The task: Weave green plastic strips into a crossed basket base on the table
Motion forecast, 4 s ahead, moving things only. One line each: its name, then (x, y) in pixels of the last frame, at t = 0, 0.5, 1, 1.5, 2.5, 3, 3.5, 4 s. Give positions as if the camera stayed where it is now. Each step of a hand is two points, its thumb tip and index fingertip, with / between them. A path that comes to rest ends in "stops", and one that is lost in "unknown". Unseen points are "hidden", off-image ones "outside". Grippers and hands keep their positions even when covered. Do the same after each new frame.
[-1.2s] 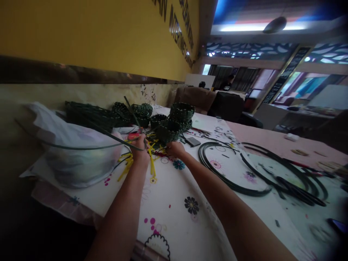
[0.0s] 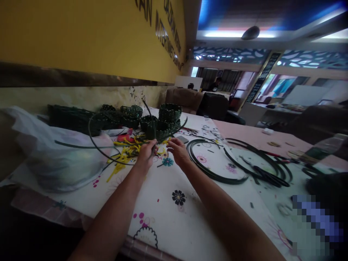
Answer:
crossed green plastic strips: (154, 141) (177, 151) (193, 164) (193, 164) (192, 166) (191, 165) (191, 166) (190, 168)
short yellow tie strip: (166, 144) (180, 153) (195, 163) (195, 165) (199, 163) (194, 166) (195, 168) (191, 172)
left hand: (158, 139)/(156, 143) (180, 151)/(178, 155) (195, 166)/(191, 170) (195, 166)/(191, 170) (195, 167)/(189, 169) (194, 167)/(188, 169) (193, 168)/(189, 168) (194, 173)/(190, 175)
right hand: (169, 142)/(171, 142) (182, 154)/(184, 151) (196, 165)/(197, 165) (196, 168)/(196, 167) (204, 163)/(206, 164) (198, 168)/(199, 167) (197, 170)/(197, 169) (193, 173)/(192, 174)

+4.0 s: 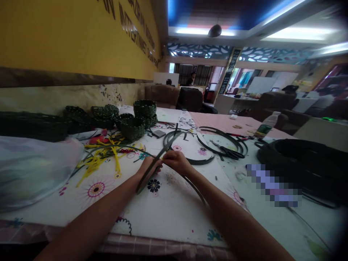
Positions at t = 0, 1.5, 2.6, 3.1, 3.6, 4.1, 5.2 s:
crossed green plastic strips: (162, 157) (165, 164) stops
left hand: (165, 161)/(162, 164) (168, 171)/(166, 172) (169, 177)/(170, 177) (170, 177)/(172, 177) (169, 176)/(171, 176) (168, 167)/(166, 167) (169, 161)/(164, 165)
right hand: (164, 161)/(163, 162) (166, 166)/(164, 170) unknown

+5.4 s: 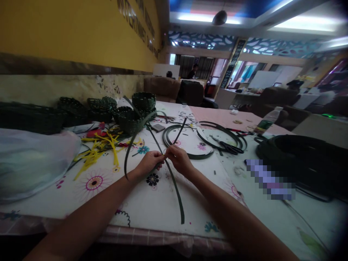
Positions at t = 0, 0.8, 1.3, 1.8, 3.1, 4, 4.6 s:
crossed green plastic strips: (165, 157) (167, 158) (166, 154) (165, 157) (166, 161) (163, 164) (164, 164)
short yellow tie strip: hidden hidden (166, 152) (165, 154) hidden hidden (165, 163)
left hand: (169, 155)/(163, 160) (169, 159)/(167, 158) (166, 154)/(163, 155) (168, 158)/(165, 158) (166, 164)/(166, 162) (161, 166)/(165, 166) (162, 165)/(163, 164)
right hand: (168, 153)/(168, 158) (165, 153)/(168, 158) (166, 155)/(167, 156) (167, 157)/(168, 159) (169, 162)/(169, 162) (166, 163)/(167, 164) (168, 169)/(165, 170)

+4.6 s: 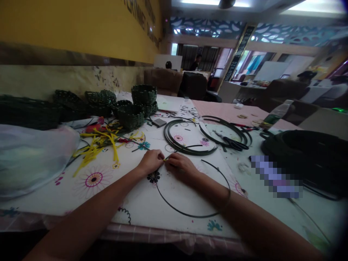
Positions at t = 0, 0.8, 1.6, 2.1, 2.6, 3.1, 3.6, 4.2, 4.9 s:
right hand: (169, 165)/(166, 167) (167, 164)/(164, 165) (175, 155)/(171, 154) (174, 145)/(176, 147) (181, 141)/(180, 142) (174, 173)/(168, 171) (184, 176)/(179, 180) (182, 158)/(180, 159) (169, 160)/(169, 162)

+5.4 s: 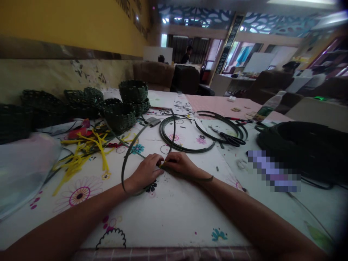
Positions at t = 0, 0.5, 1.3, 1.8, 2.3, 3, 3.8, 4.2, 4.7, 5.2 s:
right hand: (165, 164)/(166, 166) (166, 166)/(168, 168) (166, 165)/(169, 167) (167, 166)/(168, 170) (166, 166)/(166, 170) (166, 166)/(169, 170) (170, 168)/(172, 171) stops

